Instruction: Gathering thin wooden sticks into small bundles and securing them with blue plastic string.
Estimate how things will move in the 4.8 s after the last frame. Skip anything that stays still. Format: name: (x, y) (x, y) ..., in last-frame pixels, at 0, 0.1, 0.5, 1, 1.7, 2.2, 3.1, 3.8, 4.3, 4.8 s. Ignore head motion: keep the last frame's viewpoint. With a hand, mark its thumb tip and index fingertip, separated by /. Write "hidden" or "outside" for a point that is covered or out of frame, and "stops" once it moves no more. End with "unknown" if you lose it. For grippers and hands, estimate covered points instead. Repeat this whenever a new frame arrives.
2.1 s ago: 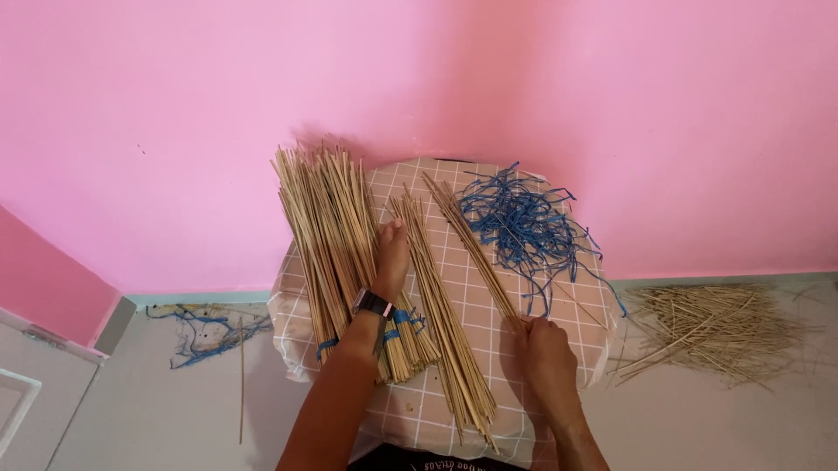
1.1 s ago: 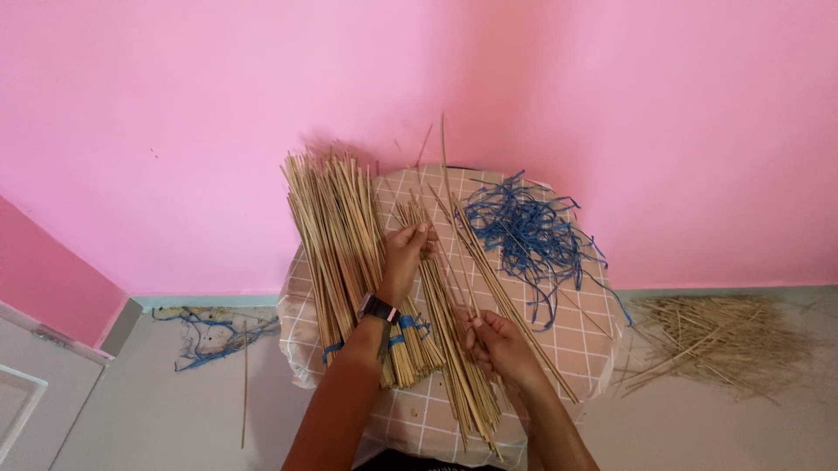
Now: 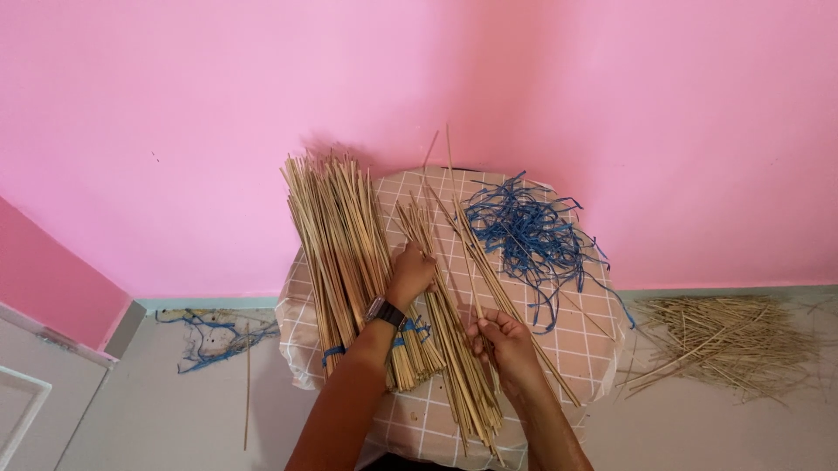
few thin wooden sticks: (469, 272) (469, 272) (453, 273) (442, 284) (416, 317) (434, 285) (430, 314) (431, 316) (440, 297) hidden
left hand: (433, 257)/(424, 251) (431, 254)/(428, 248) (434, 239)/(437, 232) (425, 232)/(429, 223) (423, 256)/(422, 240) (431, 277)/(420, 243) (420, 246)/(419, 235) (447, 284)/(439, 270) (440, 270)/(430, 253) (405, 230)/(405, 229)
right hand: (482, 322)/(476, 321) (481, 322)/(473, 320) (471, 329)/(464, 318) (483, 322)/(476, 320) (489, 321)/(487, 305) (481, 325)/(478, 310) (478, 329)/(469, 315) (506, 330)/(510, 328) (515, 326)/(523, 326) (524, 322)/(517, 315)

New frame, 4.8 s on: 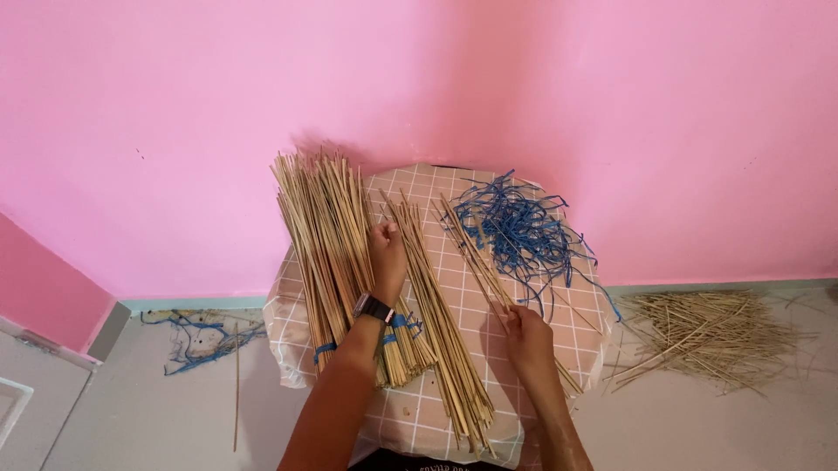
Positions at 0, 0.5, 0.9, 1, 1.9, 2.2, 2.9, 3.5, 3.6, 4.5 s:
bundle of thin wooden sticks: (440, 327) (440, 327) (440, 327) (440, 327) (440, 327) (440, 327) (444, 328) (445, 328) (449, 327) (533, 158)
thin wooden stick: (495, 288) (451, 322) (456, 335) (456, 335) (456, 335) hidden hidden hidden hidden hidden
thin wooden stick: hidden (512, 301) (512, 301) (512, 301) (508, 283) (449, 319) hidden hidden hidden hidden
left hand: (396, 227)/(396, 226) (388, 225)/(395, 229) (386, 224)/(393, 230) (385, 224)/(394, 233) (385, 225)/(393, 229) (368, 223)/(381, 224) (370, 225)/(383, 220) (369, 226)/(385, 220) (368, 225)/(385, 220) (415, 200)/(438, 186)
right hand: (514, 317)/(507, 309) (457, 343)/(455, 323) (479, 328)/(469, 310) (513, 323)/(510, 308) (525, 319)/(521, 311) (464, 346)/(461, 335) (421, 304)/(438, 291) (418, 296)/(434, 285) (427, 295)/(441, 283) (469, 247)/(472, 243)

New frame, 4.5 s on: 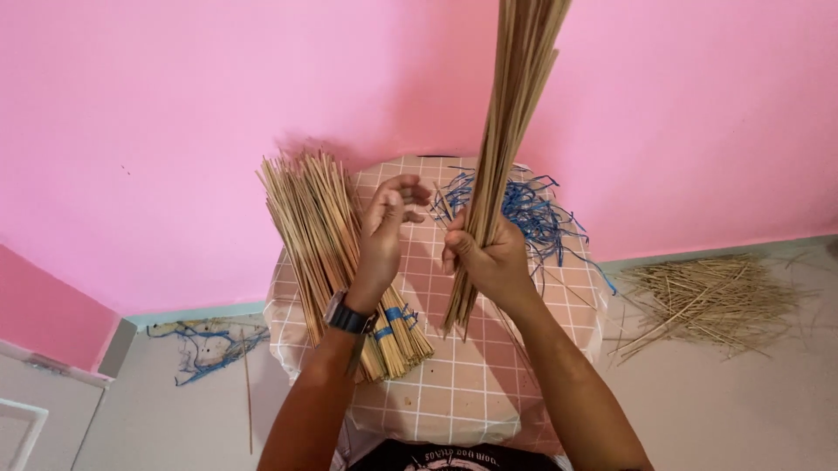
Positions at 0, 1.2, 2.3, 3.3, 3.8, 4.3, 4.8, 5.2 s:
bundle of thin wooden sticks: (504, 137) (480, 172) (502, 182) (672, 307) (644, 303) (559, 426) (532, 419) (549, 401)
left hand: (392, 189)/(415, 174) (527, 217)/(528, 192) (543, 227)/(519, 243) (483, 357)/(470, 354) (449, 350)/(450, 344) (446, 332)/(438, 340) (478, 296)/(495, 294) (486, 250)/(501, 240)
right hand: (449, 232)/(453, 228) (453, 285)/(460, 287) (448, 288)/(447, 292) (589, 299)/(574, 341) (504, 351)/(502, 319) (485, 395)/(476, 350) (499, 380)/(491, 387) (529, 364)/(506, 372)

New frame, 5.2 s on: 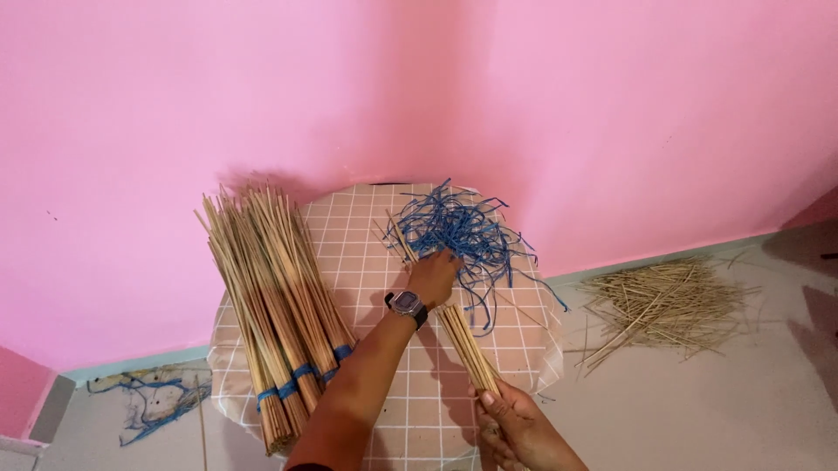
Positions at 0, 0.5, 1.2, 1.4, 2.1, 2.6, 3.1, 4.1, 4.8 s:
bundle of thin wooden sticks: (508, 425) (538, 432) (474, 432) (461, 434) (464, 430) (447, 438) (447, 445) (452, 448) (446, 455)
piece of blue plastic string: (453, 259) (413, 251) (368, 282) (373, 331) (367, 352) (369, 352) (364, 357) (375, 373) (377, 381)
left hand: (443, 275)/(458, 264) (416, 249)/(410, 262) (394, 313)/(378, 277) (383, 340)/(374, 318) (330, 375)/(338, 366) (372, 360)/(376, 326) (350, 357)/(350, 346) (365, 387)/(366, 353) (369, 387)/(375, 377)
right hand: (486, 389)/(467, 399) (520, 375)/(497, 376) (427, 357)/(412, 327) (412, 358)/(398, 326) (420, 355)/(412, 321) (405, 368)/(386, 335) (408, 380)/(394, 381) (417, 381)/(394, 348) (409, 389)/(388, 359)

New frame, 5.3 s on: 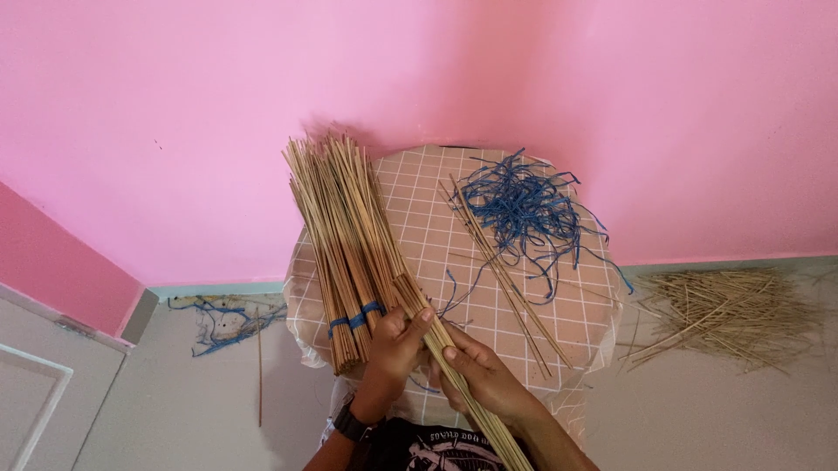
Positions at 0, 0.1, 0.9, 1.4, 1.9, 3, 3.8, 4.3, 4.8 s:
bundle of thin wooden sticks: (484, 416) (484, 416) (479, 413) (481, 417) (482, 417) (502, 414) (496, 420) (489, 426) (532, 411)
piece of blue plastic string: (439, 321) (436, 312) (431, 310) (436, 313) (445, 329) (404, 341) (405, 363) (424, 306) (425, 305)
left hand: (427, 315)/(430, 329) (426, 316)/(432, 326) (423, 314)/(432, 318) (424, 320)/(427, 336) (426, 323)/(430, 335) (372, 311)/(379, 306) (391, 295)/(413, 277) (415, 288)/(418, 302) (397, 286)/(400, 265)
right hand: (445, 349)/(426, 316) (440, 351)/(433, 309) (440, 332)/(427, 315) (445, 301)/(442, 308) (464, 331)/(450, 314) (442, 341)/(433, 329) (436, 351)/(432, 362) (422, 365)/(420, 334) (484, 327)/(464, 314)

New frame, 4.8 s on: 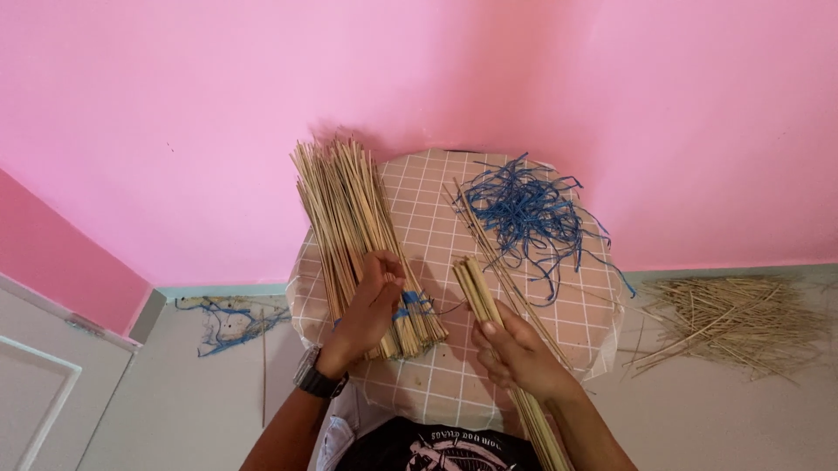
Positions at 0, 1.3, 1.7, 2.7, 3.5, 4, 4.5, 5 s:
bundle of thin wooden sticks: (530, 408) (499, 416) (501, 415) (521, 404) (487, 421) (502, 414) (481, 447) (478, 434)
piece of blue plastic string: (426, 304) (431, 340) (431, 329) (447, 307) (433, 319) (427, 334) (415, 395) (435, 369)
left hand: (399, 285)/(402, 264) (430, 308)/(396, 248) (423, 323)/(410, 264) (413, 324)/(423, 303) (415, 341)/(417, 352) (403, 361)/(411, 359) (421, 381)/(422, 378) (428, 357)/(429, 355)
right hand: (483, 325)/(465, 312) (453, 337)/(453, 350) (454, 337)/(435, 315) (482, 319)/(468, 303) (435, 355)/(417, 324) (448, 338)/(429, 314) (435, 412)/(443, 427) (455, 366)/(438, 389)

